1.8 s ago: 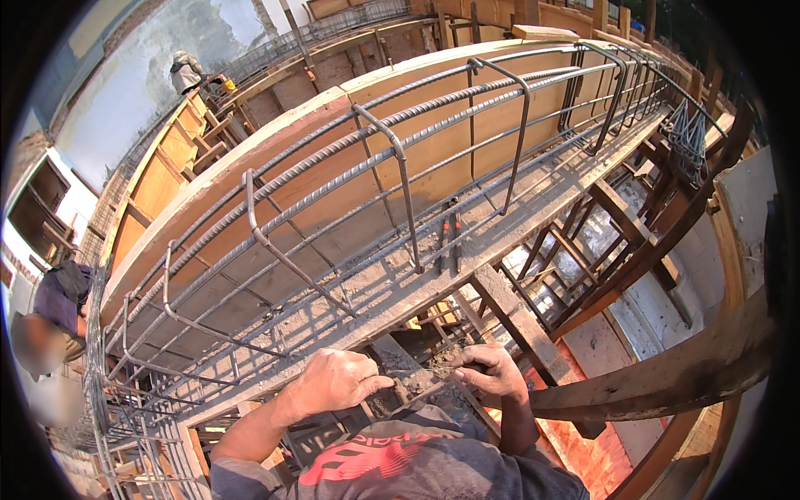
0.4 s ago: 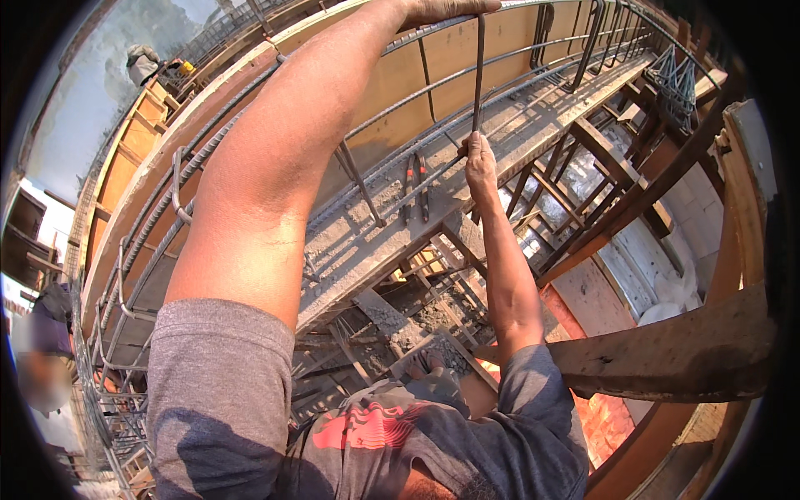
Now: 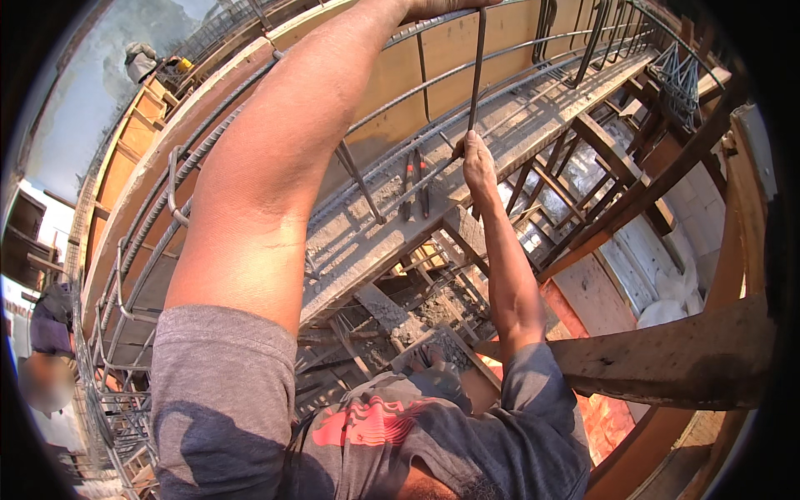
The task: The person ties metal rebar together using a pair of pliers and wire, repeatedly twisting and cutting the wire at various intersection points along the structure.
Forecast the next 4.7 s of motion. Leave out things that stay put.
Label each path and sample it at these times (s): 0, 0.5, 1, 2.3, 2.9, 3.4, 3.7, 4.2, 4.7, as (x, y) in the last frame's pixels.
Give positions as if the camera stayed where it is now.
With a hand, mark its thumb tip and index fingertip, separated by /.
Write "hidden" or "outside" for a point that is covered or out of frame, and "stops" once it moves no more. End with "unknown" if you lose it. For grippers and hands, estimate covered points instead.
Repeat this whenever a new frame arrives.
pliers with black and red handles: (416, 179) (416, 179) (424, 187) (488, 120) (519, 135) (538, 84) (485, 60) (501, 37) (466, 35)
left hand: (507, 4)/outside (505, 2)/outside (509, 2)/outside (507, 1)/outside (512, 6)/outside (384, 63)/(323, 19) (380, 89)/(319, 45) (380, 94)/(323, 54) (212, 43)/(224, 19)
right hand: (471, 131)/(460, 149) (451, 176)/(470, 176) (422, 214)/(441, 213) (484, 149)/(488, 148) (508, 154)/(513, 150) (554, 110)/(551, 87) (508, 72)/(500, 54) (514, 58)/(512, 35) (499, 52)/(486, 34)

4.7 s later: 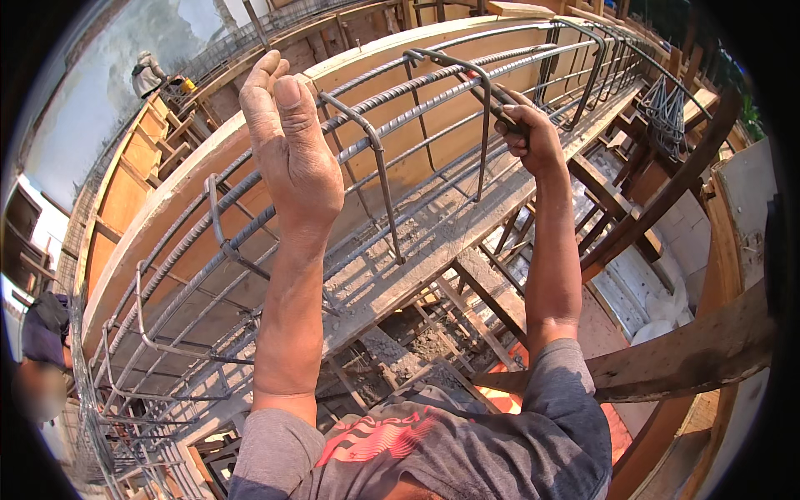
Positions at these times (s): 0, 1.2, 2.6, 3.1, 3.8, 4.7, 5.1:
pliers with black and red handles: (481, 89) (486, 182) (517, 217) (439, 110) (440, 118) (422, 114) (427, 112)
thin tie wire: hidden hidden hidden (508, 118) (498, 115) (496, 106) (507, 108)
rectangular rebar stirrup: (485, 131) (484, 141) (485, 114) stops
left hand: (294, 82)/(285, 54) (501, 86)/(478, 46) outside/(445, 22) (343, 73)/(331, 66) (338, 73)/(329, 66) (339, 80)/(327, 67) (339, 80)/(326, 67)
right hand: (511, 107)/(498, 88) (503, 189)/(494, 176) (515, 275)/(529, 238) (465, 130)/(453, 114) (462, 135)/(456, 122) (460, 131)/(451, 121) (473, 131)/(463, 121)

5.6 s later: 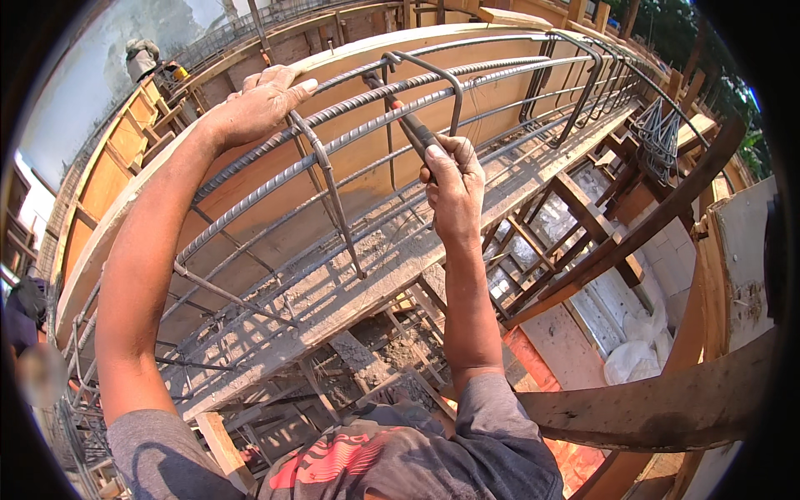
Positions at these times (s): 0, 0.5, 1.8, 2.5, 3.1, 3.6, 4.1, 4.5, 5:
pliers with black and red handles: (405, 119) (404, 161) (429, 236) (432, 277) (462, 244) (456, 249) (470, 214) (452, 215) (452, 215)
thin tie wire: (476, 129) (490, 164) hidden hidden hidden hidden hidden hidden (459, 120)
rectangular rebar stirrup: (454, 122) (454, 122) (454, 122) (454, 122) (453, 146) (449, 145) (454, 150) (450, 161) (450, 161)
left hand: (304, 83)/(297, 70) (302, 84)/(296, 66) (310, 82)/(299, 66) (307, 90)/(299, 68) (451, 72)/(431, 67) (452, 76)/(433, 71) (456, 82)/(441, 75) (416, 29)/(401, 24) (428, 77)/(428, 96)
right hand: (435, 146)/(431, 142) (447, 195)/(437, 182) (455, 257)/(449, 248) (470, 300)/(462, 289) (481, 266)/(477, 260) (472, 275)/(468, 268) (462, 237)/(466, 228) (489, 218)/(478, 224) (476, 123)/(470, 119)

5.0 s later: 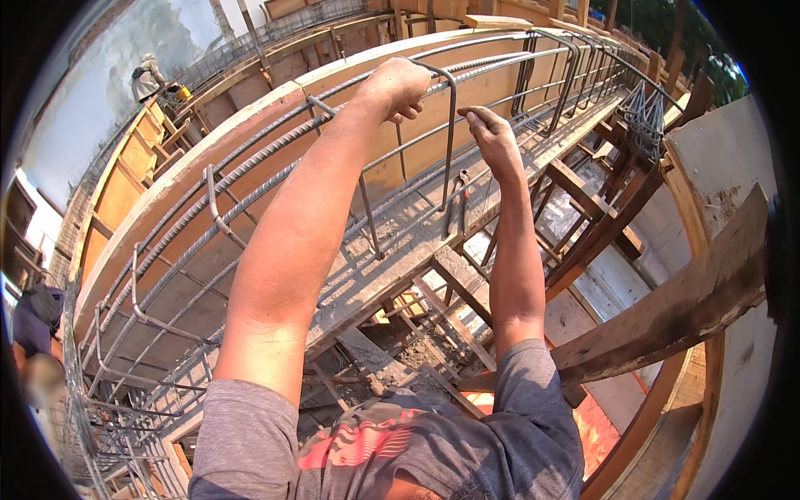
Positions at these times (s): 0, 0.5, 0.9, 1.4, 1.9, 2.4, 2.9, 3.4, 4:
thin tie wire: (452, 114) (446, 90) (455, 87) (453, 84) (454, 83) (452, 89) (462, 82) (463, 70) (476, 98)
left hand: (423, 79)/(425, 95) (440, 66)/(424, 82) (448, 60)/(443, 72) (457, 69)/(450, 61) (463, 72)/(450, 71) (459, 69)/(447, 84) (459, 83)/(452, 87) (461, 70)/(455, 83) (461, 91)/(462, 91)
right hand: (468, 115)/(462, 113) (457, 90)/(443, 90) (459, 83)/(454, 88) (450, 83)/(448, 90) (450, 89)/(448, 94) (450, 97)/(445, 92) (440, 120)/(471, 99) (463, 71)/(467, 72) (485, 105)/(481, 112)

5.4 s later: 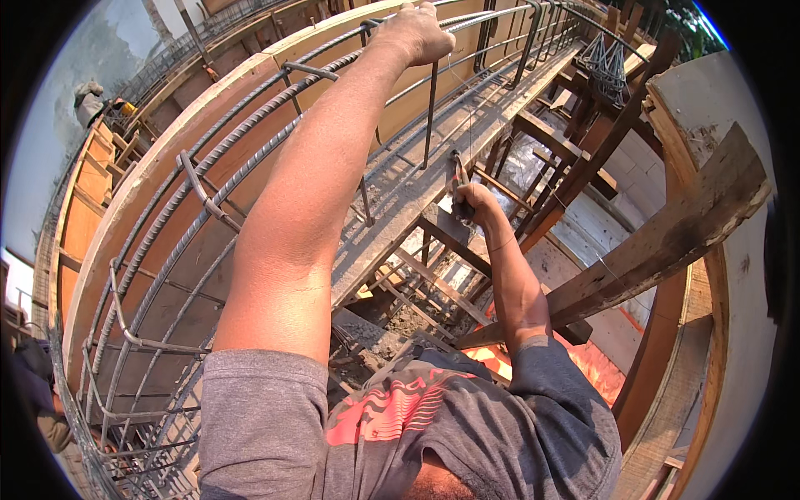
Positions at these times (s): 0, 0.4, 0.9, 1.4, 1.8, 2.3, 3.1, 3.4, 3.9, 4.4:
pliers with black and red handles: (459, 179) (497, 83) (498, 77) (504, 73) (500, 79) (491, 93) (495, 104) (505, 99) (492, 94) (509, 106)
thin tie wire: (468, 81) (455, 68) (448, 123) (440, 114) (381, 215) (446, 160) (526, 118) (597, 218) (505, 93) hidden
left hand: (442, 32)/(428, 19) (453, 73)/(446, 82) (448, 71)/(461, 72) (442, 81)/(446, 71) (446, 83)/(457, 82) (470, 68)/(489, 74) (495, 58)/(499, 79) (482, 54)/(494, 71) (482, 51)/(497, 73) (488, 51)/(503, 75)
right hand: (455, 192)/(456, 193) (512, 126)/(511, 103) (541, 121)/(515, 85) (546, 111)/(522, 81) (532, 119)/(518, 89) (511, 139)/(504, 115) (504, 145)/(513, 144) (517, 146)/(549, 126) (507, 151)/(516, 147) (515, 137)/(530, 130)

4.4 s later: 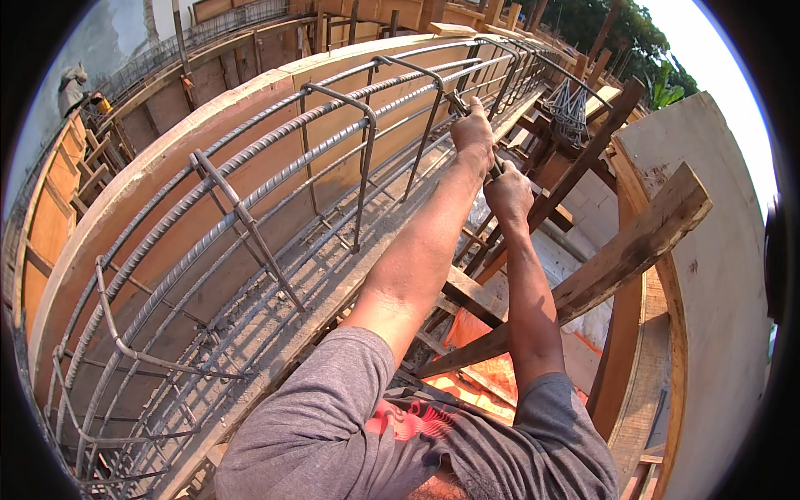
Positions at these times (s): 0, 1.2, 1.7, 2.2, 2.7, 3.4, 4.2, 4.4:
pliers with black and red handles: (486, 147) (462, 190) (430, 144) (445, 215) (416, 191) stops
thin tie wire: hidden (392, 303) (339, 326) (351, 317) (401, 244) (408, 277) (390, 202) (386, 202)
left hand: (472, 96)/(482, 119) (396, 304)/(387, 320) (333, 325)/(342, 343) (348, 321)/(355, 320) (397, 239)/(401, 237) (395, 231)/(402, 242) (380, 187)/(376, 185) (374, 181)/(373, 187)
right hand: (487, 175)/(500, 168) (449, 214)/(451, 216) (419, 161)/(422, 165) (439, 239)/(448, 227) (404, 257)/(401, 245) (425, 293)/(412, 289) (401, 206)/(395, 203) (394, 206)/(390, 203)

